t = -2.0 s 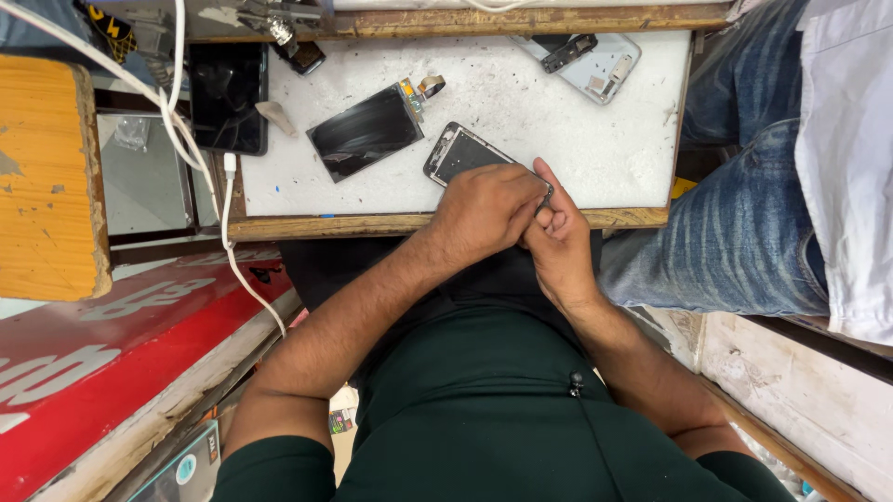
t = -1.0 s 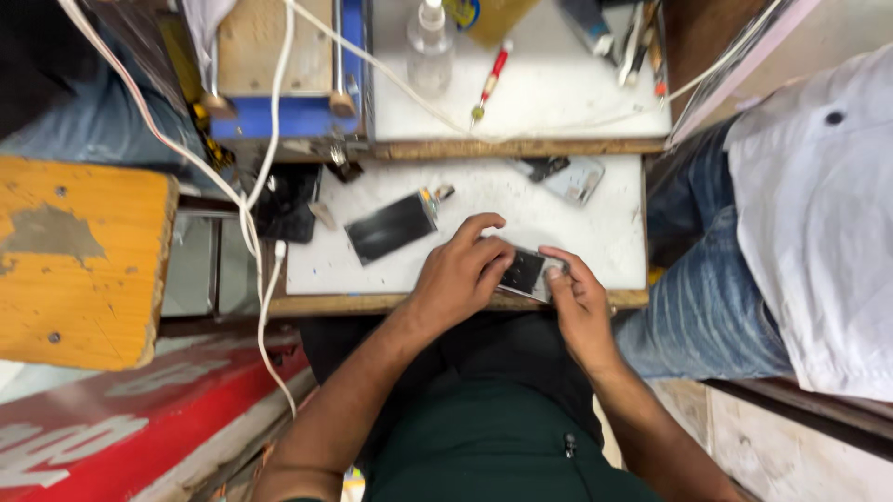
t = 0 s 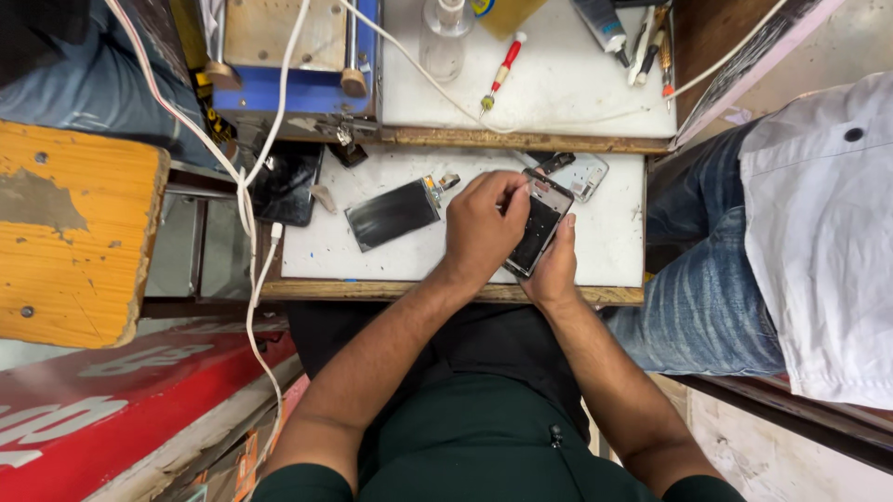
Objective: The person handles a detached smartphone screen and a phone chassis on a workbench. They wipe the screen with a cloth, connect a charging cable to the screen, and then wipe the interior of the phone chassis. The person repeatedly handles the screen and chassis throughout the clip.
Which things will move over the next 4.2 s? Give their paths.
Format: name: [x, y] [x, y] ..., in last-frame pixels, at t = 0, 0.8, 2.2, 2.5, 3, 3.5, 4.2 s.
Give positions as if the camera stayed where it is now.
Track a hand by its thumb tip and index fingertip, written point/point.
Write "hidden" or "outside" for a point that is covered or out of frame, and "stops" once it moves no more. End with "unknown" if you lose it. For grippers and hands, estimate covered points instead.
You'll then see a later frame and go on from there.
phone chassis with black interior: [536, 223] [543, 227] [543, 229] [543, 230] [539, 240] [541, 241] [546, 232]
left hand: [525, 187]/[523, 180] [539, 189]/[541, 189] [562, 211]/[563, 201] [557, 216]/[561, 204] [544, 216]/[551, 203] [516, 196]/[511, 187] [592, 241]/[590, 235]
right hand: [572, 214]/[529, 187] [579, 227]/[533, 202] [579, 221]/[528, 203] [580, 223]/[531, 205] [570, 218]/[528, 203] [587, 213]/[533, 209] [577, 245]/[572, 215]

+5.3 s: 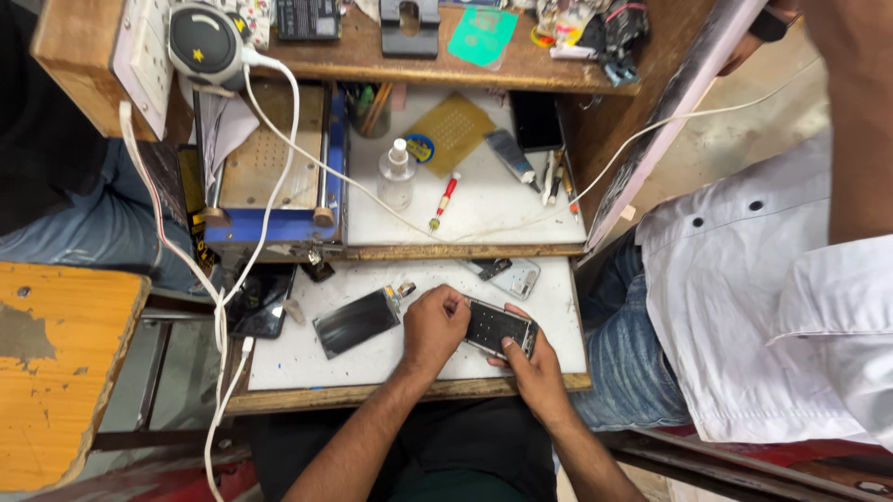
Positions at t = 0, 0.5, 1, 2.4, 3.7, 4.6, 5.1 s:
left hand: [462, 300]/[459, 302] [480, 308]/[478, 308] [465, 303]/[463, 298] [479, 313]/[480, 310] [478, 309]/[478, 310] [478, 312]/[480, 316] [494, 327]/[494, 332]
right hand: [506, 341]/[507, 309] [506, 348]/[508, 316] [518, 355]/[529, 322] [510, 363]/[517, 329] stops

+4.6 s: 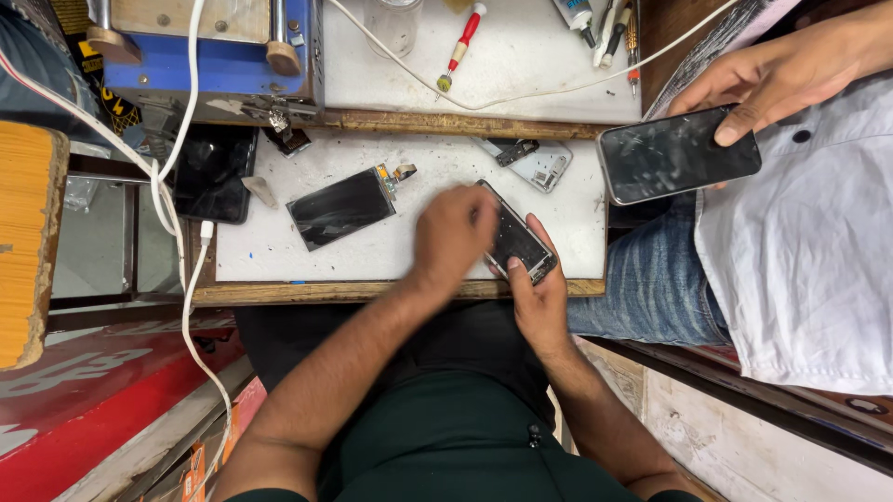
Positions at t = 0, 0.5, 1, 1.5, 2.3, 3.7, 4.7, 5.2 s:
phone chassis with black interior: [512, 236] [513, 236] [518, 230] [508, 220] [517, 208] [553, 184] [517, 214] [548, 190]
left hand: [488, 199]/[490, 203] [506, 219]/[505, 223] [509, 218]/[507, 223] [545, 257]/[543, 250] [264, 186]/[263, 183] [537, 238]/[551, 224] [535, 239]/[540, 225] [507, 253]/[516, 237]
right hand: [515, 263]/[530, 221] [516, 263]/[533, 221] [519, 257]/[535, 216] [537, 248]/[541, 209] [525, 198]/[535, 158] [629, 144]/[570, 117] [570, 144]/[526, 122] [640, 135]/[602, 111]

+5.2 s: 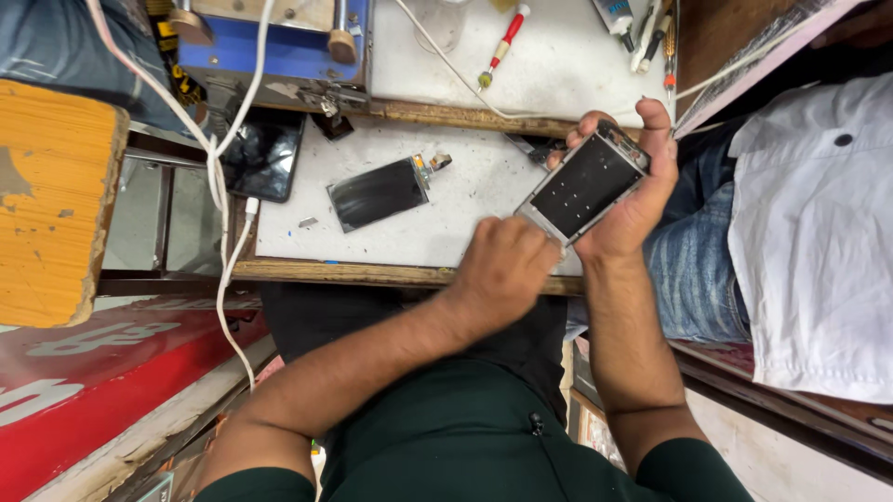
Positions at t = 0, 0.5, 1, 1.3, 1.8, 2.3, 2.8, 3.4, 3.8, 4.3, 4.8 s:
phone chassis with black interior: [580, 188] [571, 199] [575, 200] [562, 209] [559, 214] [577, 195] [566, 192] [574, 193] [588, 183] [597, 183] [597, 193]
small grey wiping cloth: hidden [595, 207] [564, 199] [556, 169] hidden hidden hidden hidden hidden [519, 208] [490, 188]
left hand: [535, 248]/[545, 232] [570, 209]/[571, 200] [553, 236]/[561, 216] [550, 212]/[558, 193] [564, 175]/[569, 158] [542, 226]/[553, 212] [563, 221]/[571, 202] [514, 245]/[532, 228] [519, 234]/[536, 226] [519, 232]/[531, 226] [479, 201]/[482, 197]
right hand: [677, 139]/[640, 113] [660, 152]/[587, 113] [650, 144]/[604, 105] [633, 146]/[586, 112] [641, 149]/[564, 122] [658, 140]/[606, 98] [636, 137]/[586, 104] [672, 152]/[637, 116] [692, 149]/[661, 117] [697, 145]/[665, 120] [705, 150]/[657, 141]

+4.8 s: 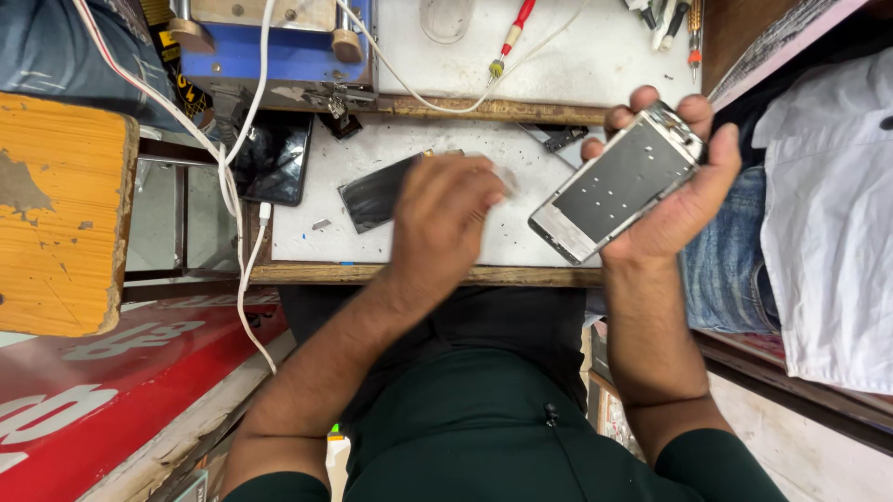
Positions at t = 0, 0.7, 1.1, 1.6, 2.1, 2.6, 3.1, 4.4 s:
phone chassis with black interior: [617, 183] [578, 197] [555, 215] [553, 215] [569, 205] [583, 187] [555, 193] [576, 199]
small grey wiping cloth: [504, 181] [541, 208] hidden hidden hidden hidden hidden hidden
left hand: [493, 195]/[496, 191] [525, 223]/[536, 209] [555, 165]/[553, 153] [552, 160]/[553, 147] [581, 209]/[587, 188] [593, 230]/[603, 214] [568, 216]/[584, 211] [598, 229]/[608, 213]
right hand: [733, 133]/[681, 126] [668, 129]/[605, 105] [611, 145]/[558, 149] [623, 150]/[553, 142] [648, 146]/[559, 118] [635, 122]/[568, 89] [599, 128]/[547, 98] [631, 135]/[575, 116]

